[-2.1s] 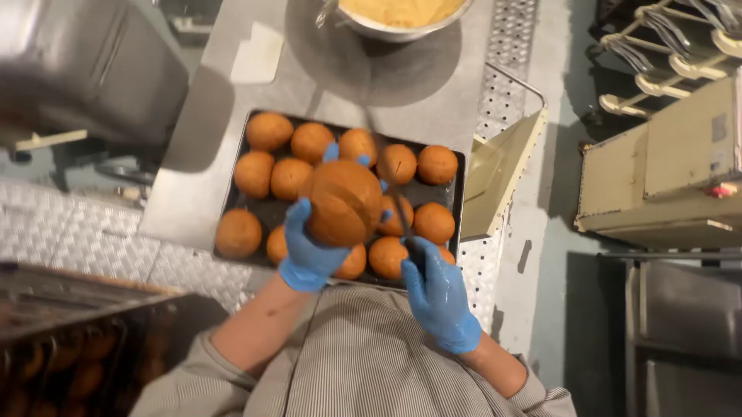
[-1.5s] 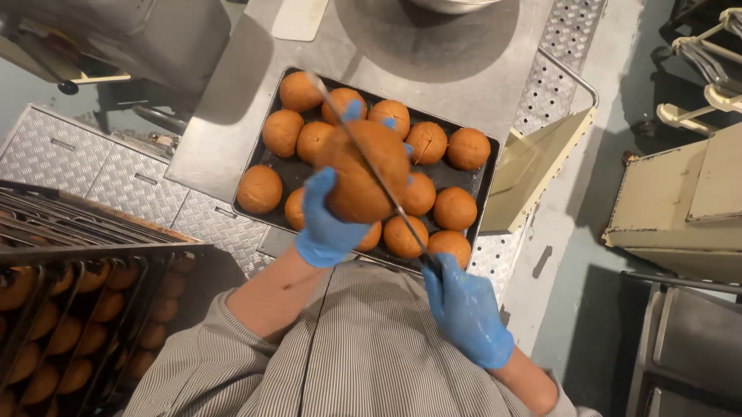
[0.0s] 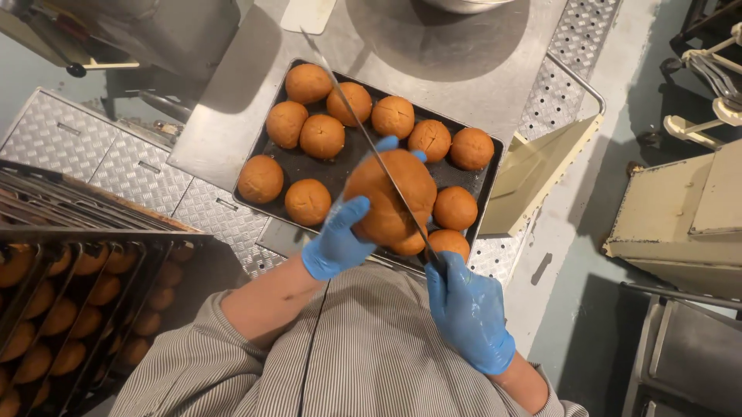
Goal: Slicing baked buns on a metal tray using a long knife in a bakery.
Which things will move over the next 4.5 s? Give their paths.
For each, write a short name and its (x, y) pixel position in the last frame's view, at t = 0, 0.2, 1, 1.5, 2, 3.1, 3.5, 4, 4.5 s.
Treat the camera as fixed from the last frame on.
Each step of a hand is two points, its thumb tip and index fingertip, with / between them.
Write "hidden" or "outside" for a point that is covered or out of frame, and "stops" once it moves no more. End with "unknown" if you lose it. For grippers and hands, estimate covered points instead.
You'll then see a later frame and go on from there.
long serrated knife: (377, 156) (384, 183) (387, 183) (413, 140) (384, 137) (413, 170) (522, 183) (548, 194) (538, 150)
round baked bun: (390, 197) (368, 169) (382, 184) (352, 171) (379, 157) (413, 146) (383, 163) (377, 154) (377, 154)
round baked bun: (425, 190) (425, 190) (425, 190) (425, 190) (425, 190) (425, 190) (425, 190) (431, 188) (468, 152)
left hand: (356, 195)/(389, 145) (329, 168)/(371, 148) (330, 180)/(380, 131) (305, 147)/(357, 112) (337, 148)/(372, 133) (380, 147)/(385, 134) (379, 175)/(381, 146) (423, 199)/(411, 171) (363, 130)/(415, 128)
right hand: (430, 268)/(437, 260) (436, 284)/(444, 276) (431, 281)/(440, 271) (439, 278)/(439, 261) (416, 263)/(426, 259) (441, 259)/(451, 253) (510, 280)/(517, 276) (520, 284)/(526, 281) (512, 250)/(518, 240)

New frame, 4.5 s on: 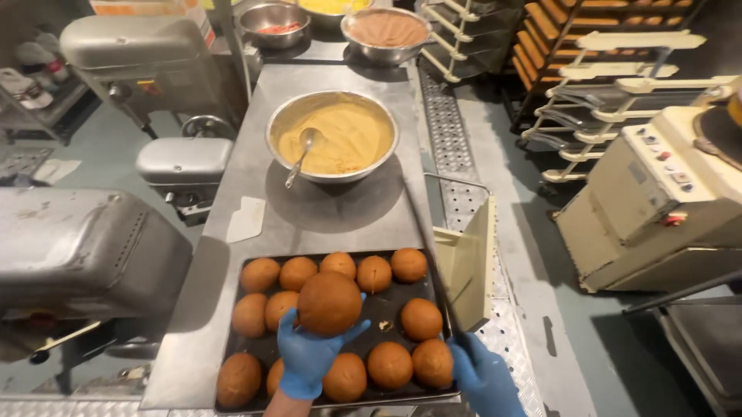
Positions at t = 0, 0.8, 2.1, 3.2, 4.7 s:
long serrated knife: (431, 257) (358, 277) (379, 307) (353, 288) (359, 286)
round baked bun: (329, 303) (337, 289) (354, 309) (350, 316) (346, 308)
left hand: (290, 306)/(332, 285) (307, 286)/(347, 257) (336, 311)/(362, 292) (334, 319)/(359, 292) (322, 310)/(350, 285)
right hand: (459, 346)/(462, 334) (412, 365)/(410, 343) (424, 396)/(426, 387) (412, 386)/(417, 376) (411, 393)/(412, 384)

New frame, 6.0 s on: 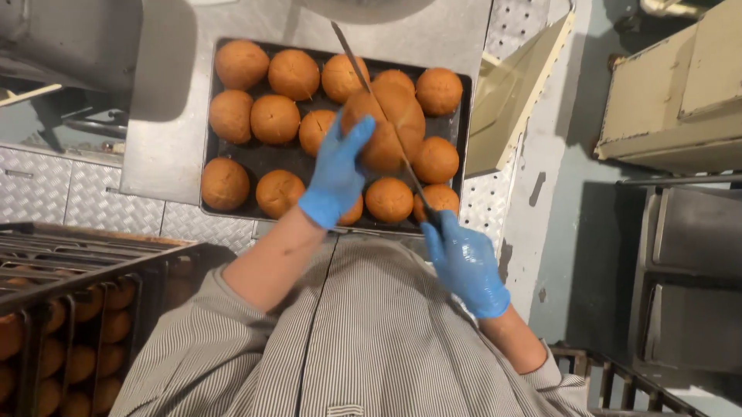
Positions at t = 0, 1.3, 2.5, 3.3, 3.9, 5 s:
long serrated knife: (388, 127) (536, 177) (343, 130) (357, 144) (380, 124) (356, 151)
round baked bun: (384, 127) (366, 144) stops
round baked bun: (436, 160) (438, 172) (324, 166) (343, 155) (346, 157) (341, 170)
left hand: (367, 127)/(373, 111) (436, 196)/(435, 154) (277, 163)/(335, 122) (295, 151)/(362, 123) (295, 136)/(359, 114) (299, 158)/(347, 103)
right hand: (425, 232)/(437, 227) (512, 275)/(512, 274) (412, 247)/(410, 229) (411, 253)/(415, 241) (430, 243)/(432, 229) (414, 252)/(421, 245)

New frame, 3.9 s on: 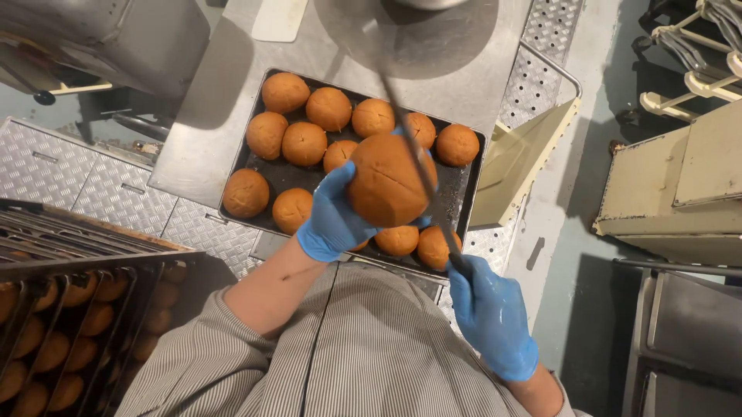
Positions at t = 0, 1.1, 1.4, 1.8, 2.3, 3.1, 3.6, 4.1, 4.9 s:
long serrated knife: (417, 156) (388, 178) (393, 184) (400, 153) (404, 173) (476, 207) (536, 212) (471, 170) (460, 177)
round baked bun: (392, 178) (397, 186) (400, 194) (392, 181) (407, 179) (475, 186) (447, 183) (439, 189) (439, 189)
left hand: (344, 155)/(399, 145) (350, 173)/(394, 134) (332, 157)/(409, 158) (341, 159)/(386, 133) (363, 163)/(402, 141) (442, 189)/(446, 167) (430, 212)/(445, 166) (264, 226)/(246, 179) (257, 209)/(262, 177)
right hand: (449, 271)/(451, 258) (429, 280)/(436, 274) (443, 269)/(447, 259) (440, 281)/(442, 265) (435, 288)/(442, 278) (479, 284)/(484, 277) (517, 302)/(519, 295) (478, 259)/(479, 249) (461, 269)/(466, 262)

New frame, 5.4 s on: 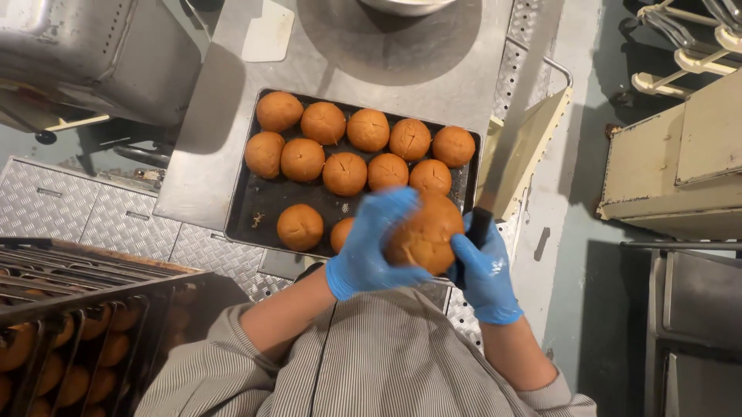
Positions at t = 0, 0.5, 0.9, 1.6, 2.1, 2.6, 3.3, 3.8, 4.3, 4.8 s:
long serrated knife: (516, 116) (418, 160) (407, 145) (405, 144) (385, 155) (388, 154) (386, 163) (376, 180) (395, 143) (418, 135)
round baked bun: (423, 234) (399, 182) (400, 172) (412, 188) (402, 189) (379, 169) (390, 172) (385, 182) (389, 165) (419, 184)
left hand: (437, 277)/(435, 211) (347, 169)/(387, 145) (366, 167)/(399, 149) (390, 187)/(412, 162) (360, 183)/(392, 146) (330, 165)/(384, 132) (348, 173)/(389, 147) (320, 174)/(394, 148) (346, 180)/(377, 133) (379, 190)/(413, 163)
right hand: (457, 234)/(459, 218) (449, 264)/(447, 241) (442, 271)/(441, 258) (432, 261)/(436, 249) (433, 269)/(430, 275) (436, 274)/(441, 266) (431, 265)/(442, 260) (444, 270)/(453, 260) (433, 275)/(436, 265) (434, 264)/(437, 252)

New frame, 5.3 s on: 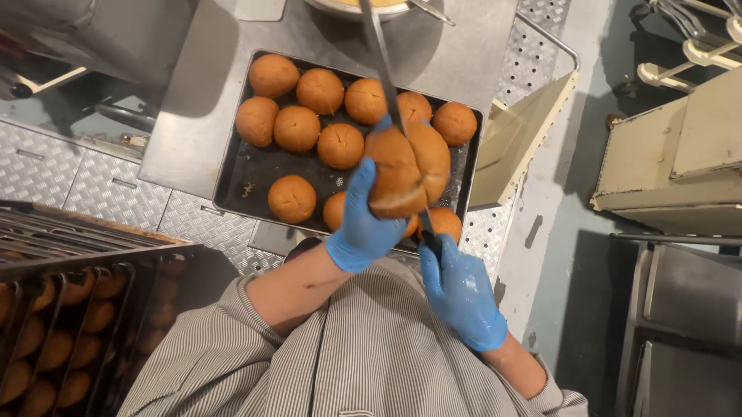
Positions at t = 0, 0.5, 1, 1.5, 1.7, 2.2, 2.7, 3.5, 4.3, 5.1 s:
long serrated knife: (398, 122) (403, 138) (413, 142) (439, 154) (445, 150) (469, 149) (497, 152) (412, 143) (401, 165) (407, 152)
round baked bun: (405, 169) (253, 148) (248, 183) (261, 188) stops
round baked bun: (291, 198) (291, 198) (291, 198) (307, 205) (309, 205) (344, 203) (448, 234) (437, 196) (416, 192) (410, 192)
left hand: (417, 203)/(396, 168) (243, 146)/(255, 130) (251, 183)/(234, 178) (321, 221)/(306, 177) (323, 222)/(308, 180) (347, 218)/(320, 166) (378, 200)/(422, 168) (376, 178)/(414, 151) (396, 202)/(405, 180) (342, 164)/(391, 124)
right hand: (424, 252)/(430, 249) (430, 246)/(429, 234) (445, 247)/(444, 240) (463, 255)/(463, 244) (468, 255)/(468, 243) (462, 247)/(466, 238) (457, 218)/(460, 205) (446, 275)/(447, 263) (434, 279)/(439, 268) (446, 273)/(448, 262)

